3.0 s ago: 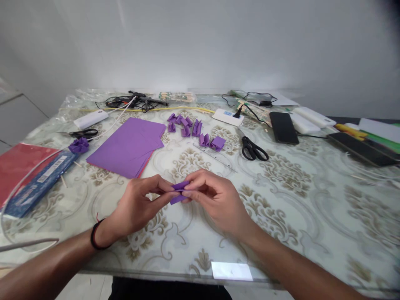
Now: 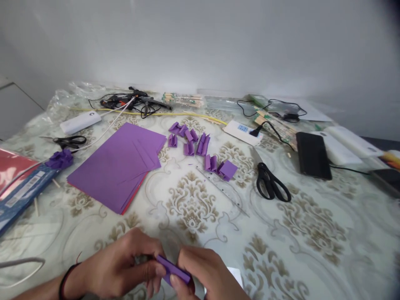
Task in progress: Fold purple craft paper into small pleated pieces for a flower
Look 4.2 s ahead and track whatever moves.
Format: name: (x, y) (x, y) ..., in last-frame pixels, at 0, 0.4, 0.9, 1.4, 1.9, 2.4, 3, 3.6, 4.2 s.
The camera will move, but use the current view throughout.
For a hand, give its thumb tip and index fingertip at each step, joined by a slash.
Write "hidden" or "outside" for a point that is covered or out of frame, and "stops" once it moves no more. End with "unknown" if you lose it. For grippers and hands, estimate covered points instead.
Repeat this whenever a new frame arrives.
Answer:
small folded purple paper: (173, 272) (173, 264) (169, 261) (167, 262) (163, 272) (167, 263) (170, 263) (167, 267) (170, 268)
left hand: (168, 268)/(164, 288) (170, 265)/(165, 280) (169, 265)/(159, 280) (173, 270)/(165, 276) (164, 276)/(156, 286) (171, 270)/(163, 276) (170, 263)/(159, 275) (171, 275)/(159, 283) (169, 271)/(167, 285)
right hand: (177, 279)/(189, 286) (174, 271)/(187, 283) (163, 270)/(178, 279) (166, 271)/(183, 283) (160, 289)/(177, 292) (163, 275)/(188, 282) (168, 266)/(193, 288) (167, 275)/(176, 293) (171, 273)/(179, 297)

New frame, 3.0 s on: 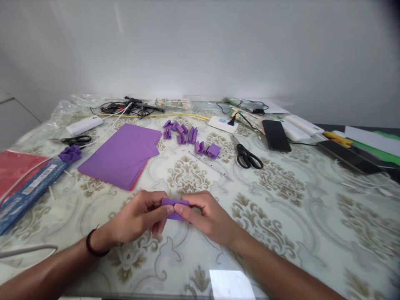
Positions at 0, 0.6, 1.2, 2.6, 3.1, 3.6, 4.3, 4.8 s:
small folded purple paper: (175, 208) (173, 210) (176, 209) (174, 213) (176, 214) (170, 199) (170, 200) (171, 196)
left hand: (175, 207)/(167, 222) (177, 211)/(168, 225) (175, 208)/(174, 225) (178, 220)/(180, 233) (175, 210)/(172, 236) (168, 192)/(154, 209) (164, 203)/(173, 204) (163, 226)/(175, 200)
right hand: (174, 205)/(194, 221) (174, 211)/(182, 229) (176, 208)/(184, 229) (172, 215)/(179, 239) (174, 209)/(185, 235) (196, 174)/(195, 189) (217, 178)/(217, 173) (216, 172)/(209, 169)

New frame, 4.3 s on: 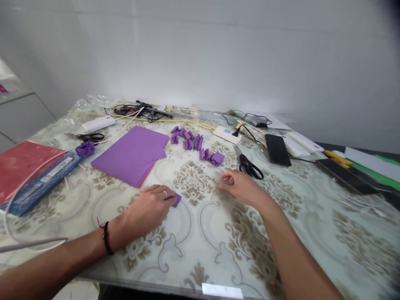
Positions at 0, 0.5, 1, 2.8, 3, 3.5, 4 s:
clear plastic ruler: (213, 172) (212, 169) (196, 149) (199, 187) (200, 191) stops
left hand: (170, 203)/(177, 204) (167, 223)/(180, 201) (166, 227)/(182, 202) (157, 223)/(177, 199) stops
right hand: (220, 184)/(220, 180) (219, 178)/(212, 175) (210, 180)/(219, 186) (191, 204)/(196, 210) (188, 209)/(188, 208) (185, 209)/(184, 202) (184, 208)/(180, 199)

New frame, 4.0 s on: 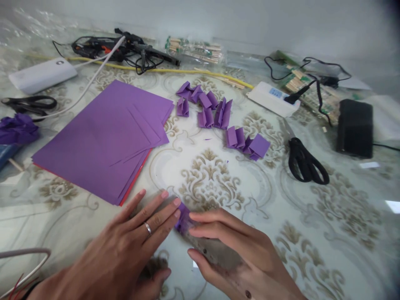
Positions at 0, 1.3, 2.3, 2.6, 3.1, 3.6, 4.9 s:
clear plastic ruler: (245, 279) (260, 281) (311, 220) (316, 219) (328, 217) (286, 255) (308, 232)
left hand: (151, 254)/(180, 218) (154, 247)/(187, 221) (155, 250)/(190, 226) (155, 247)/(189, 227) (155, 246)/(189, 226) (154, 247)/(176, 229) (165, 268)/(187, 244)
right hand: (195, 247)/(191, 235) (210, 247)/(203, 249) (202, 221)/(189, 212) (206, 216)/(193, 212) (209, 213)/(199, 208) (215, 217)/(216, 209) (203, 218)/(204, 221)

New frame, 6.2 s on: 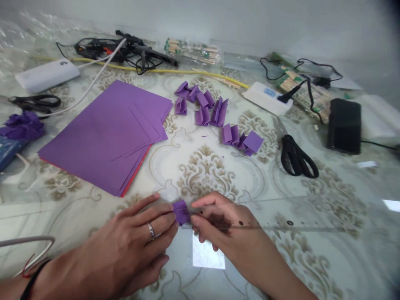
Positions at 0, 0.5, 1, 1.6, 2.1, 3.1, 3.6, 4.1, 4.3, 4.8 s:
small folded purple paper: (179, 212) (178, 210) (178, 211) (178, 210) (179, 213) (173, 224) (172, 247) (170, 232) (170, 227) (170, 227)
clear plastic ruler: (284, 213) (289, 206) (295, 207) (318, 204) (328, 223) (320, 261) (328, 255) (295, 276) (292, 279) (291, 278)
left hand: (162, 244)/(182, 233) (164, 246)/(180, 235) (161, 244)/(182, 234) (159, 243)/(183, 231) (160, 246)/(181, 230) (160, 242)/(178, 236) (166, 260)/(174, 254) unknown
right hand: (191, 215)/(191, 215) (197, 209)/(196, 208) (198, 209)/(202, 208) (215, 195)/(219, 196) (207, 201)/(208, 199) (189, 236)/(199, 215) (197, 226)/(207, 209) (183, 255)/(197, 231) (180, 255)/(190, 233) (179, 248)/(186, 233)

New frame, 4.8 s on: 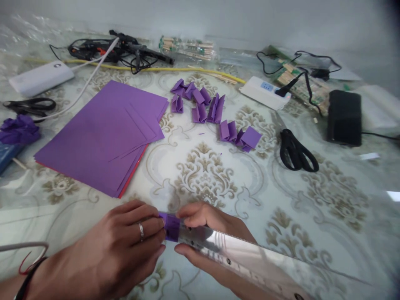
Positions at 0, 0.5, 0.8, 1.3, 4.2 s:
clear plastic ruler: (291, 275) (297, 276) (300, 280) (300, 278) (313, 246)
right hand: (178, 248)/(185, 232) (183, 246)/(189, 232) (185, 245)/(193, 231) (192, 242)/(195, 230) (204, 238)/(205, 225)

